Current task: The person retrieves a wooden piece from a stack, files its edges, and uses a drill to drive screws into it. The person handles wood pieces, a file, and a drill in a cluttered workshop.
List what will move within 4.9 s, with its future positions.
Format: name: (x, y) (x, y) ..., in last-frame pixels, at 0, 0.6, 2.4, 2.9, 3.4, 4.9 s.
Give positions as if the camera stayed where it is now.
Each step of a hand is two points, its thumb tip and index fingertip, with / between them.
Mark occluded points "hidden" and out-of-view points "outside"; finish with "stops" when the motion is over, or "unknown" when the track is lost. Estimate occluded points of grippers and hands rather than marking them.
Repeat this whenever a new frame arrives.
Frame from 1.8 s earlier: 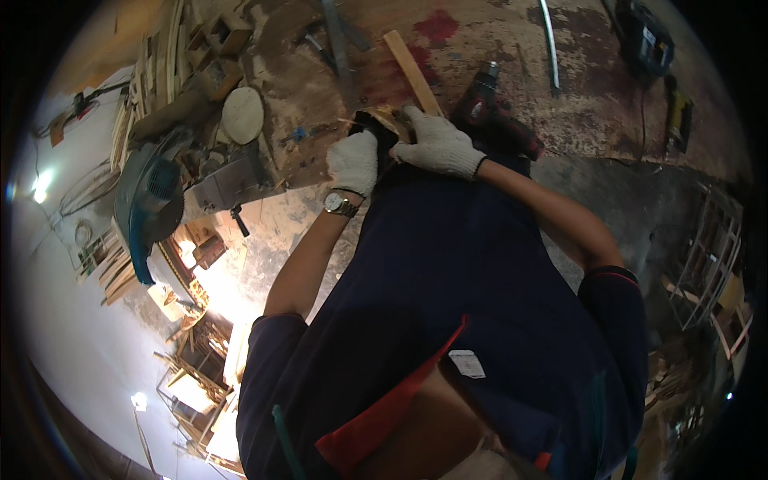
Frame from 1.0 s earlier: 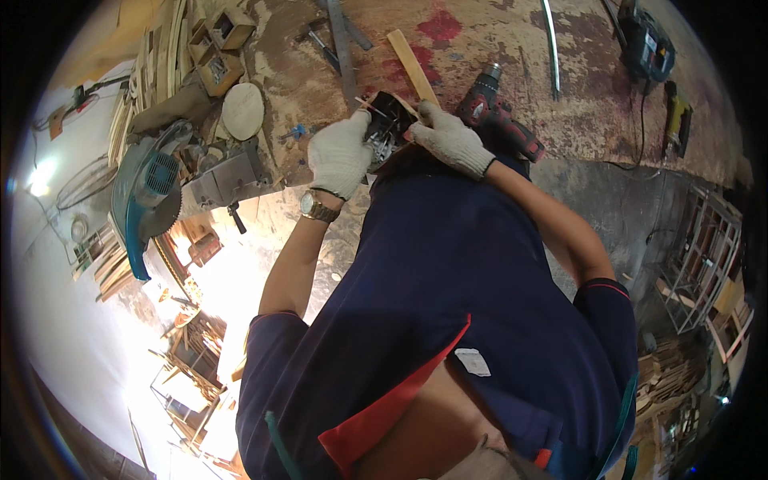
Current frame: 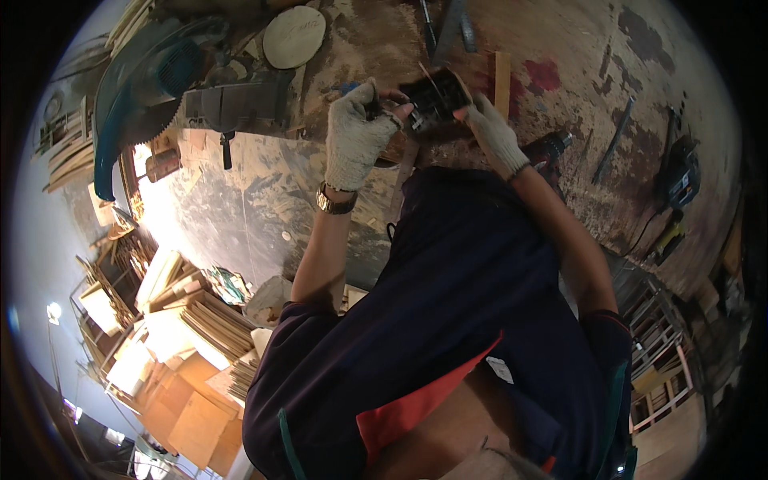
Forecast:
small wooden box of drill bits: (434, 100) (374, 44) stops
black and red cordless drill: (540, 154) hidden (563, 245) (538, 271) (534, 271) (513, 280)
left hand: (407, 110)/(399, 100) (414, 110)/(407, 100) (564, 197)/(570, 201) (574, 257)/(567, 219) (571, 258)/(567, 201) (514, 196)/(528, 222)
right hand: (457, 109)/(460, 105) (510, 116)/(526, 102) (505, 232)/(525, 203) (523, 230)/(533, 209) (522, 225)/(531, 205) (527, 249)/(534, 227)

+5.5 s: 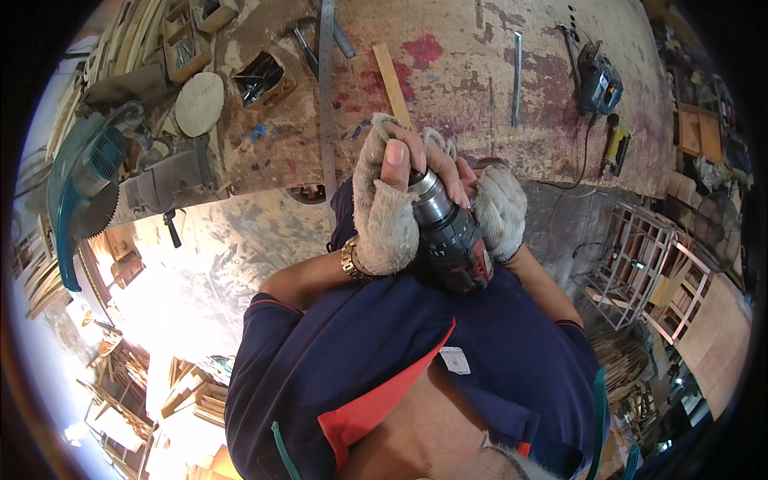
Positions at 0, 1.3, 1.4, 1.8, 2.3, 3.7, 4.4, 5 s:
black and red cordless drill: (451, 239) (469, 241) (472, 243) (473, 243) (470, 240) (466, 236) (468, 243) (470, 245)
left hand: (384, 136)/(415, 157) (484, 187)/(457, 142) (485, 188)/(458, 142) (485, 188)/(460, 145) (442, 175)/(468, 164) (399, 161)/(452, 157) (474, 182)/(436, 155) (478, 185)/(439, 157)
right hand: (462, 217)/(461, 188) (467, 199)/(468, 177) (466, 192)/(466, 173) (464, 194)/(465, 174) (465, 200)/(464, 176) (468, 199)/(466, 177) (466, 202)/(464, 181) (465, 200)/(462, 186)

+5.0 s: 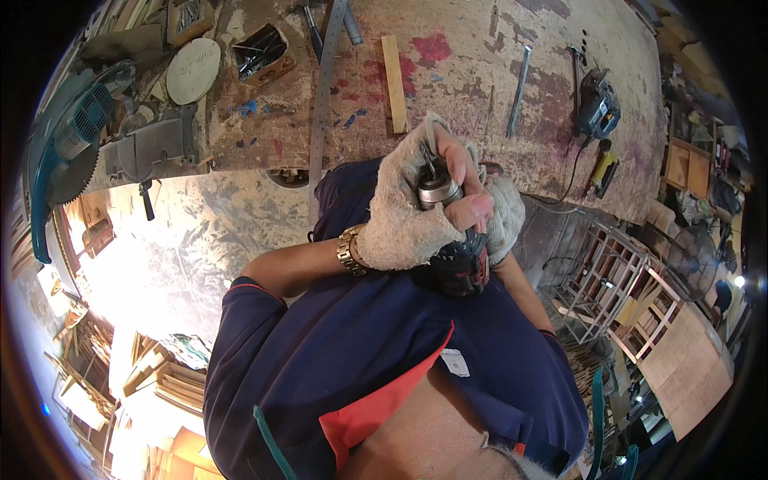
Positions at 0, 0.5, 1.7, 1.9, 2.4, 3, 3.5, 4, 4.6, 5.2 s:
black and red cordless drill: (456, 251) (454, 240) (451, 229) (453, 230) (453, 228) (454, 223) (458, 229) stops
thin drill bit: (428, 164) hidden hidden hidden (406, 120) (408, 127) (409, 133) stops
left hand: (483, 196)/(448, 163) (426, 153)/(452, 153) (400, 110)/(443, 135) (401, 114)/(443, 142) (409, 126)/(438, 129) (396, 115)/(455, 133) (461, 162)/(440, 144) (458, 162)/(434, 151) (465, 165)/(438, 152) (464, 165)/(438, 149)
right hand: (452, 203)/(450, 189) (454, 205)/(459, 185) (444, 205)/(445, 180) (450, 205)/(451, 179) (452, 204)/(453, 179) (454, 204)/(456, 183) (456, 205)/(458, 184) (466, 205)/(467, 184) stops

